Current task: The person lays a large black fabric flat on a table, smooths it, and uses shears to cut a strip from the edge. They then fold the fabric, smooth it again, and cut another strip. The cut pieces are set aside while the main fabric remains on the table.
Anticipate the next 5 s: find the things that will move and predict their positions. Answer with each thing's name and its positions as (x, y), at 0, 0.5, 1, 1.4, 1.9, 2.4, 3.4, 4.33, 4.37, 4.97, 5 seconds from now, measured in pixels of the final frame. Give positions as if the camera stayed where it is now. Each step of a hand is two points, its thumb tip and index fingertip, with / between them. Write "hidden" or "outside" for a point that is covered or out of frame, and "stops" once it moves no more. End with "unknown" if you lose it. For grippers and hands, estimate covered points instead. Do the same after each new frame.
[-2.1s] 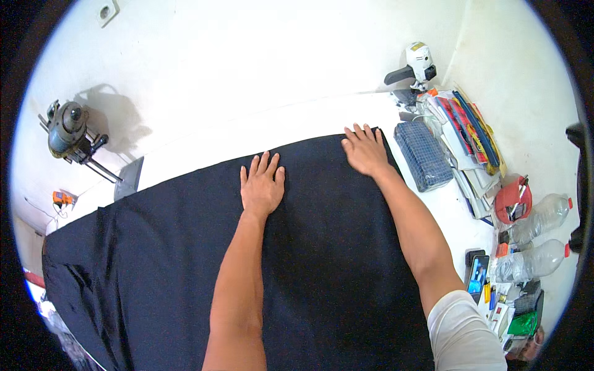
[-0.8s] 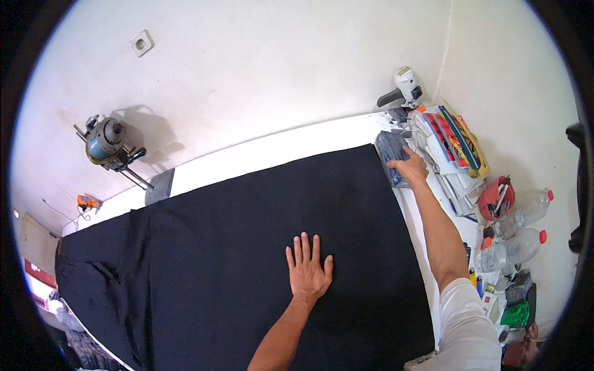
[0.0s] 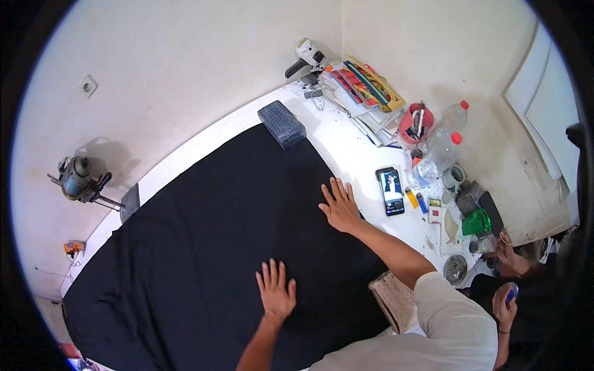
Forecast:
large black fabric sheet: (213, 255) (213, 255) (213, 255) (213, 255) (213, 255) (93, 342) (74, 340) (60, 331) (62, 332) (78, 329) (78, 330)
left hand: (293, 280)/(281, 264) (328, 362)/(325, 348) outside outside outside outside (78, 350)/(76, 349) unknown
right hand: (320, 205)/(325, 184) (335, 335)/(335, 317) outside/(280, 369) outside outside (105, 355)/(108, 354) unknown

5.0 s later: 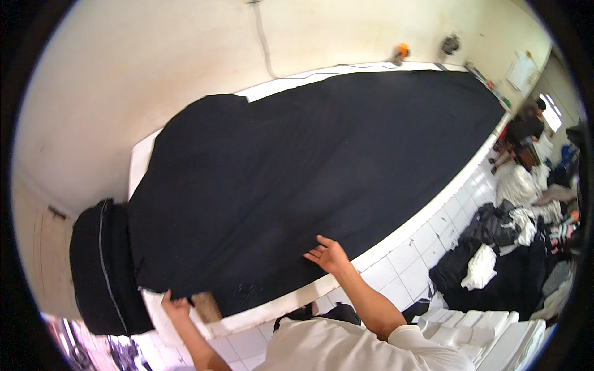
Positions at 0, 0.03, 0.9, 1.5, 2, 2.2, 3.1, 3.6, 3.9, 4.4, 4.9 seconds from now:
large black fabric sheet: (302, 176) (297, 181) (146, 223) (196, 230) (181, 220) (176, 204) (135, 175) (85, 148) (139, 165) (162, 182) (157, 179)
left hand: (167, 290)/(169, 285) (168, 290)/(169, 284) (92, 230)/(88, 213) (157, 339)/(165, 336) (123, 220)/(128, 217) (133, 189)/(136, 185) (130, 110)/(135, 111) (112, 69)/(120, 70) (123, 115)/(125, 114) (134, 124)/(135, 126) (127, 124)/(127, 127)
right hand: (318, 236)/(315, 240) (305, 242)/(303, 245) (219, 219)/(218, 209) (244, 282)/(249, 277) (181, 299)/(199, 305) (168, 297)/(179, 300) (171, 314)/(177, 306) (84, 347)/(109, 364) (146, 341)/(153, 341) (185, 330)/(183, 327) (179, 338)/(178, 338)

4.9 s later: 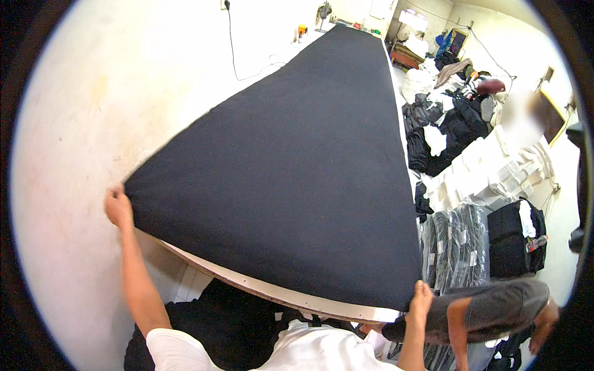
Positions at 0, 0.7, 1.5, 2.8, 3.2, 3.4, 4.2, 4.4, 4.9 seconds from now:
large black fabric sheet: (302, 172) (291, 177) (303, 179) (291, 188) (297, 183) (295, 180) (292, 183) (292, 185) (297, 191)
left hand: (121, 186)/(120, 193) (101, 158)/(100, 165) (134, 153)/(131, 159) (90, 172)/(87, 179) (138, 220)/(135, 224) (148, 220)/(144, 224) (155, 235)/(150, 242) (170, 278)/(157, 275) (99, 241)/(104, 239)
right hand: (418, 280)/(413, 288) (443, 275)/(436, 282) (432, 250)/(425, 253) (447, 288)/(439, 297) (402, 289)/(399, 297) (403, 286)/(401, 295) (394, 297)/(390, 303) (368, 327)/(371, 330) (404, 336)/(404, 321)

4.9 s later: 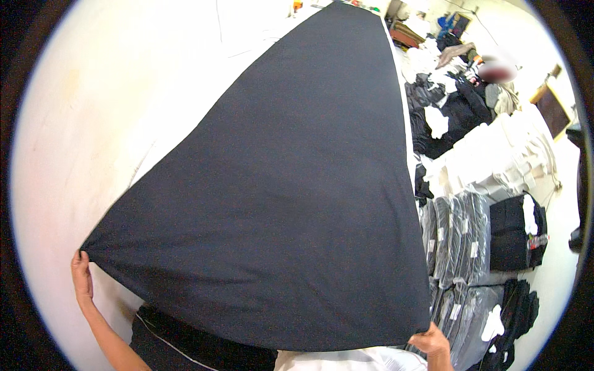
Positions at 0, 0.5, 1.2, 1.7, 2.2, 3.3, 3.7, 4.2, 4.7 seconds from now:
large black fabric sheet: (292, 185) (287, 210) (291, 186) (307, 170) (335, 171) (383, 202) (375, 173) (360, 172) (360, 162)
long wooden plank: (409, 229) (409, 229) (409, 229) (409, 229) (410, 231) (414, 279) (414, 298) (393, 311) (393, 311)
left hand: (85, 251)/(90, 247) (63, 234)/(64, 240) (165, 243)/(155, 237) (243, 246)/(225, 233) (389, 289)/(385, 278) (412, 291)/(414, 288) (407, 302)/(409, 297) (400, 283)/(393, 276) (398, 275)/(392, 272)
right hand: (406, 341)/(407, 324) (428, 365)/(424, 344) (374, 332)/(377, 333) (390, 243)/(388, 242) (391, 252)/(388, 249) (382, 288)/(379, 283) (406, 155)/(402, 159) (398, 149)/(396, 151) (399, 151)/(399, 155)

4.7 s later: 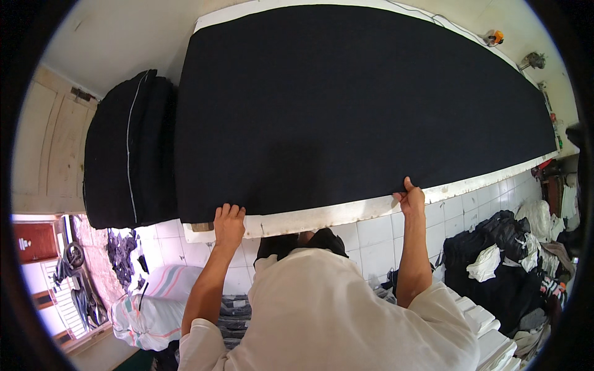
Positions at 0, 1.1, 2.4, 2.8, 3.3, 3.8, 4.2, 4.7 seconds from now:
large black fabric sheet: (343, 111) (452, 99) (477, 101) (493, 102) (512, 107) (530, 117) (537, 118) (540, 115)
left hand: (239, 217)/(243, 209) (381, 134)/(370, 120) (439, 170)/(436, 177) (460, 165)/(455, 172) (485, 161)/(482, 165) (512, 143)/(509, 134) (524, 139)/(522, 130) (540, 151)/(539, 147)
right hand: (407, 176)/(403, 179) (469, 156)/(465, 159) (493, 162)/(490, 165) (507, 156)/(504, 158) (520, 148)/(516, 150) (529, 147)/(527, 148) (536, 146)/(534, 147) (538, 150)/(536, 152)

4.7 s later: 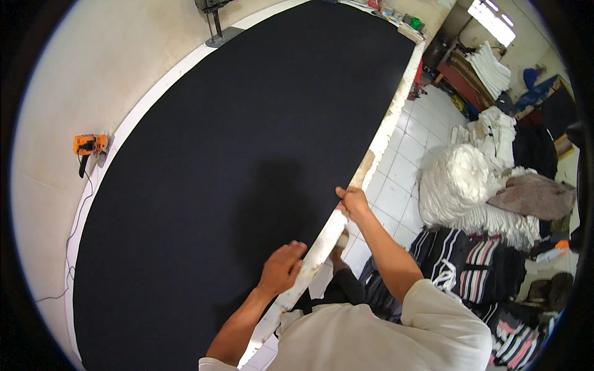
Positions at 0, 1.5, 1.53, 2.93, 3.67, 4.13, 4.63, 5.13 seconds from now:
large black fabric sheet: (223, 167) (223, 216) (223, 216) (223, 216) (223, 216) outside (115, 365) (112, 365)
left hand: (298, 258)/(297, 240) (328, 244)/(303, 243) (331, 244)/(306, 242) outside outside outside outside outside
right hand: (335, 187)/(336, 190) (356, 142)/(358, 126) (347, 154)/(345, 134) outside outside outside (84, 310)/(78, 299) (86, 311)/(82, 300)

